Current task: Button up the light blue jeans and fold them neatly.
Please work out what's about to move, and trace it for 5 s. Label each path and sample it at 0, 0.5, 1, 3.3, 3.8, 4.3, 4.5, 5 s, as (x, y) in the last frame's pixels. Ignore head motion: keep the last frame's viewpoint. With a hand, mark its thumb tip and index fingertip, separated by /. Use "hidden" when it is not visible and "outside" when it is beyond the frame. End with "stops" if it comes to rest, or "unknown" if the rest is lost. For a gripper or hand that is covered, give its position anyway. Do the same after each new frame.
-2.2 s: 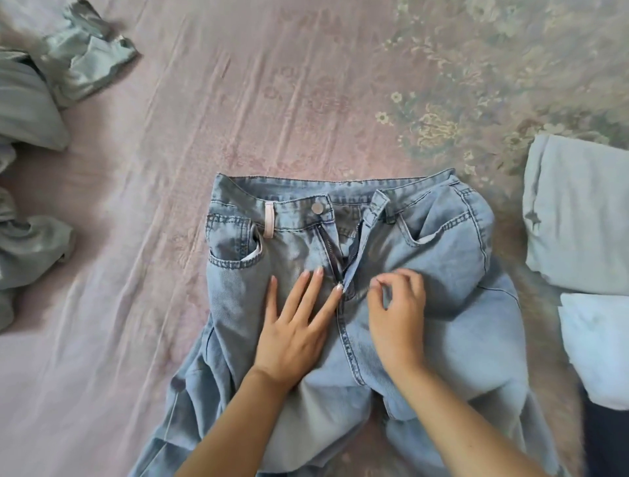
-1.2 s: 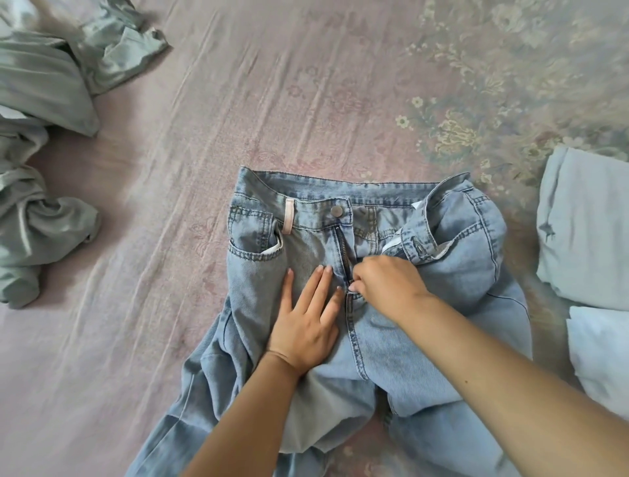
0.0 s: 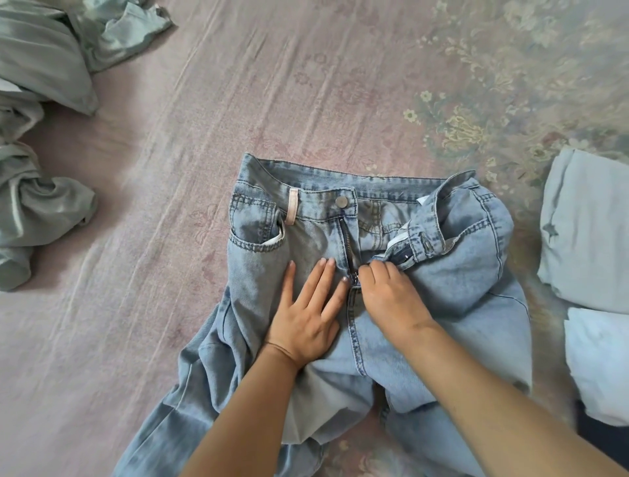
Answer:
left hand: (335, 307)/(342, 272) (335, 307)/(347, 273) (337, 307)/(346, 277) (354, 297)/(351, 263) (356, 306)/(352, 264) (355, 304)/(350, 270) (354, 264)/(353, 259) (363, 180)/(350, 185)
right hand: (375, 280)/(368, 286) (379, 266)/(368, 272) (373, 279)/(373, 244) (354, 247)/(363, 246) (356, 240)/(358, 242) (364, 223)/(364, 224) (403, 189)/(395, 208) (392, 181)/(395, 188)

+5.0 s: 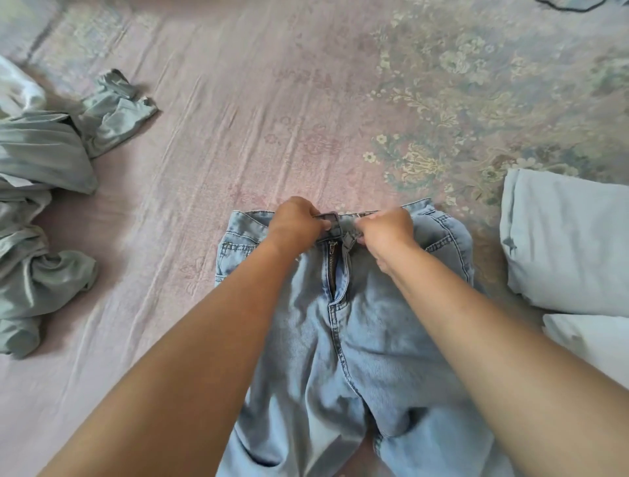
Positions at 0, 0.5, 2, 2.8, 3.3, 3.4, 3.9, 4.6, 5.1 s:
light blue jeans: (349, 379) (361, 389) (365, 404) (362, 403) (362, 406) (362, 406) (363, 402) (351, 378) (355, 383)
left hand: (330, 220)/(320, 226) (350, 256)/(348, 266) (370, 278)/(362, 285) (341, 276)/(346, 291) (355, 287)/(359, 300) (352, 291)/(357, 303) (339, 297)/(351, 296) (280, 227)/(254, 204) (209, 177)/(209, 201)
right hand: (356, 218)/(359, 224) (361, 266)/(362, 262) (363, 293)/(366, 299) (358, 296)/(352, 299) (362, 294)/(350, 300) (361, 297)/(350, 303) (372, 274)/(377, 244) (392, 228)/(410, 183) (441, 181)/(445, 184)

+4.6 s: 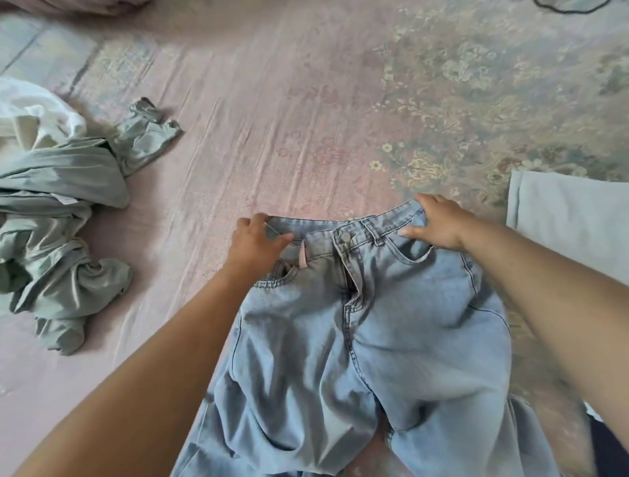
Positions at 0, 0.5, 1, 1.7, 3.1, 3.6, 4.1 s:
left hand: (292, 234)/(268, 213) (228, 191)/(228, 212) unknown
right hand: (397, 232)/(414, 188) (441, 187)/(446, 189) unknown

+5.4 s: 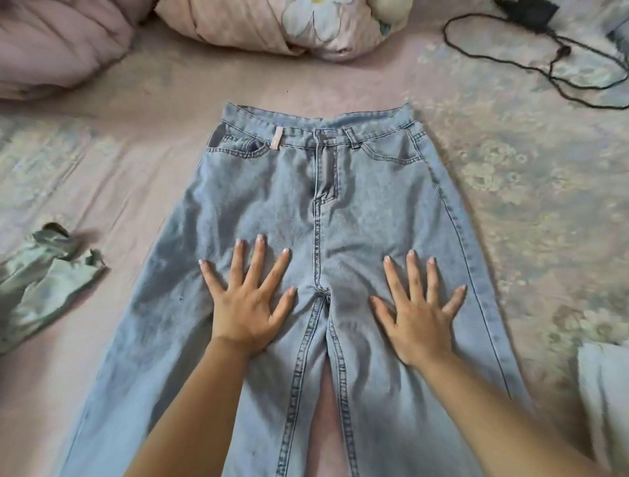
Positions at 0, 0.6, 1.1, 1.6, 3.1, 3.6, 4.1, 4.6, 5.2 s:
light blue jeans: (321, 293) (321, 293) (321, 293) (322, 313) outside outside (325, 357) (334, 334) (336, 322)
left hand: (292, 287)/(285, 252) (281, 367)/(264, 314) outside outside unknown
right hand: (374, 296)/(387, 262) (397, 375)/(415, 330) outside outside unknown

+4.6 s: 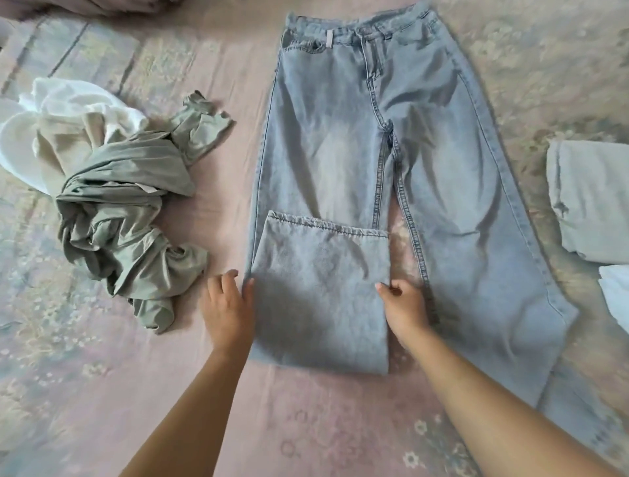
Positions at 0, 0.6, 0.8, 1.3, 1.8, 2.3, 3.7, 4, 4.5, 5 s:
light blue jeans: (388, 143) (388, 139) (385, 137) (377, 140) (385, 172) (388, 176) (597, 228) (574, 218) (540, 215) (409, 183)
left hand: (247, 280)/(238, 282) (250, 227)/(245, 237) (240, 252)/(240, 267) (225, 328)/(228, 340) (235, 360)/(229, 347) (296, 289)/(294, 257) outside outside outside (427, 281)/(399, 279)
right hand: (376, 282)/(382, 295) (380, 226)/(382, 226) (379, 263)/(388, 266) (378, 355)/(377, 386) (377, 381)/(384, 379) (322, 300)/(331, 265) outside outside outside (553, 265)/(543, 264)

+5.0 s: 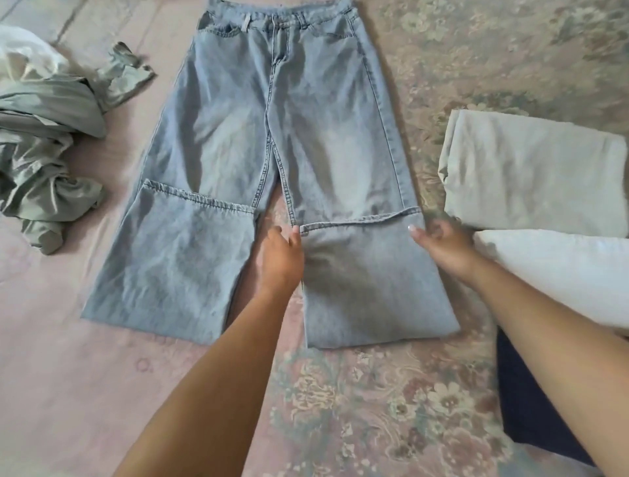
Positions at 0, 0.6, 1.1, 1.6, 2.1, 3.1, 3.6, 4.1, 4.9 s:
light blue jeans: (269, 128) (270, 130) (269, 132) (269, 132) (269, 132) (266, 150) stops
left hand: (292, 227)/(276, 227) (309, 211)/(305, 217) (342, 243)/(342, 214) (344, 256)/(335, 228) (333, 359)/(350, 324) (292, 257)/(280, 251) (284, 221)/(279, 221) (334, 257)/(330, 229) (270, 258)/(275, 230)
right hand: (406, 219)/(418, 224) (393, 210)/(400, 209) (365, 231)/(361, 204) (362, 234)/(368, 205) (408, 321)/(436, 292) (395, 253)/(407, 240) (397, 196)/(401, 202) (338, 242)/(339, 215) (282, 260)/(293, 224)

